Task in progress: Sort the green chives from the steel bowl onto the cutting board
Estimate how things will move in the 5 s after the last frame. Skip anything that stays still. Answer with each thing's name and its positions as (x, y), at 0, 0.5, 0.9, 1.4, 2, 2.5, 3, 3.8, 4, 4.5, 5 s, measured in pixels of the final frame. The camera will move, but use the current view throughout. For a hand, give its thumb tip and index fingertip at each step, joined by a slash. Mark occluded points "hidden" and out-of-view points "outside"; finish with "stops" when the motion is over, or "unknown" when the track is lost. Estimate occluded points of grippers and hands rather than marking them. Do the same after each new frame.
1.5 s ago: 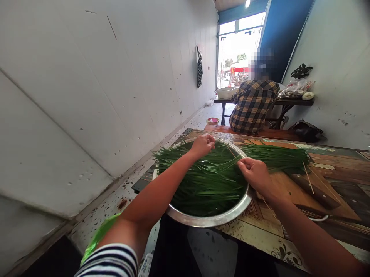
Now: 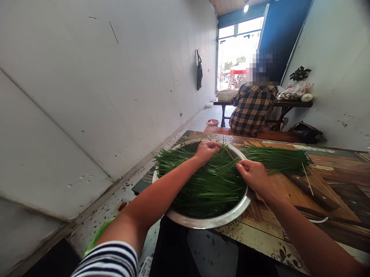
left hand: (220, 149)/(222, 146) (223, 151)/(225, 149) (220, 157)/(222, 157) (221, 159)/(220, 158) (220, 151)/(221, 152) (212, 143)/(213, 144) (219, 147)/(220, 148) stops

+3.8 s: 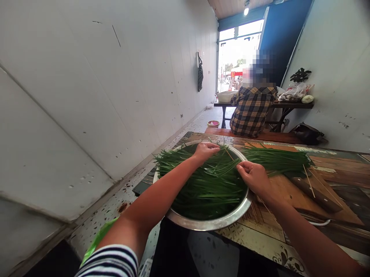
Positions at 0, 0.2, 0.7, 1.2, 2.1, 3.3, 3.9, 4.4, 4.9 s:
left hand: (221, 149)/(220, 149) (220, 149)/(220, 149) (220, 150)/(221, 150) (220, 150)/(221, 148) (228, 165)/(232, 164) (218, 160)/(222, 161) (218, 156)/(216, 154) (216, 146)/(218, 142) (216, 144)/(217, 147)

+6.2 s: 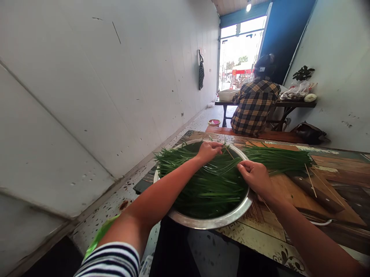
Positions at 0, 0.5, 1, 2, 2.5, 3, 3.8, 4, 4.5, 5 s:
bunch of green chives on a bamboo skewer: (227, 167) (228, 167) (228, 166) (228, 167) (228, 166) (228, 166) (224, 165) (225, 171) (224, 175) (221, 174)
left hand: (222, 148)/(224, 146) (227, 153)/(229, 152) (220, 158)/(219, 157) (223, 148)/(224, 146) (223, 162)/(232, 159) (200, 142)/(200, 141) (202, 156)/(198, 158) unknown
right hand: (238, 166)/(235, 170) (238, 165)/(236, 169) (239, 165)/(237, 169) (238, 165)/(236, 170) (239, 164)/(237, 168) (240, 163)/(238, 167) (247, 159)/(244, 163) (244, 165)/(244, 169) (242, 165)/(241, 171) (239, 165)/(236, 170)

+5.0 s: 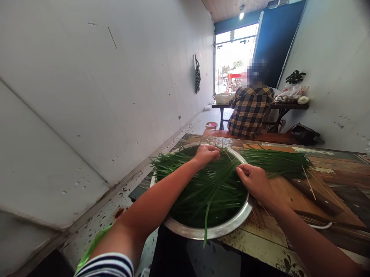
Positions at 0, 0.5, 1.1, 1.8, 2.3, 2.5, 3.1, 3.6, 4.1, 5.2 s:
left hand: (220, 152)/(221, 152) (219, 152)/(221, 151) (224, 156)/(228, 155) (222, 167)/(224, 170) (222, 151)/(224, 151) (222, 151)/(224, 150) (224, 148)/(224, 151) (222, 149)/(222, 151) (222, 150)/(223, 151) (221, 164)/(223, 164)

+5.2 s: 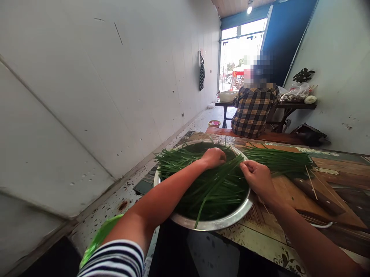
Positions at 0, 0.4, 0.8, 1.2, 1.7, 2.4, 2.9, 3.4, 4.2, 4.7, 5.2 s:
left hand: (224, 162)/(226, 162) (225, 152)/(224, 151) (225, 151)/(223, 149) (225, 150)/(227, 149) (225, 148)/(225, 149) (224, 148)/(225, 148) (232, 161)/(234, 158) (220, 148)/(221, 148) stops

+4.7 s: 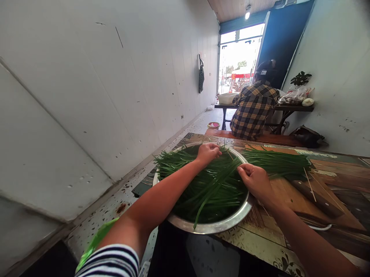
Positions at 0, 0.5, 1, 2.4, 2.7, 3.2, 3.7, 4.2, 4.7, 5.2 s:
bunch of green chives on a bamboo skewer: (219, 178) (219, 178) (220, 178) (228, 163) (219, 175) stops
left hand: (219, 150)/(220, 149) (221, 150)/(223, 148) (223, 149)/(223, 149) (220, 170)/(217, 174) (220, 156)/(220, 156) (225, 159)/(226, 159) (224, 152)/(225, 152) (224, 152)/(225, 151) (227, 157)/(228, 156) (221, 165)/(221, 163)
right hand: (238, 168)/(236, 173) (238, 168)/(236, 173) (238, 168)/(236, 174) (255, 156)/(250, 158) (242, 165)/(239, 168) (241, 166)/(238, 171) stops

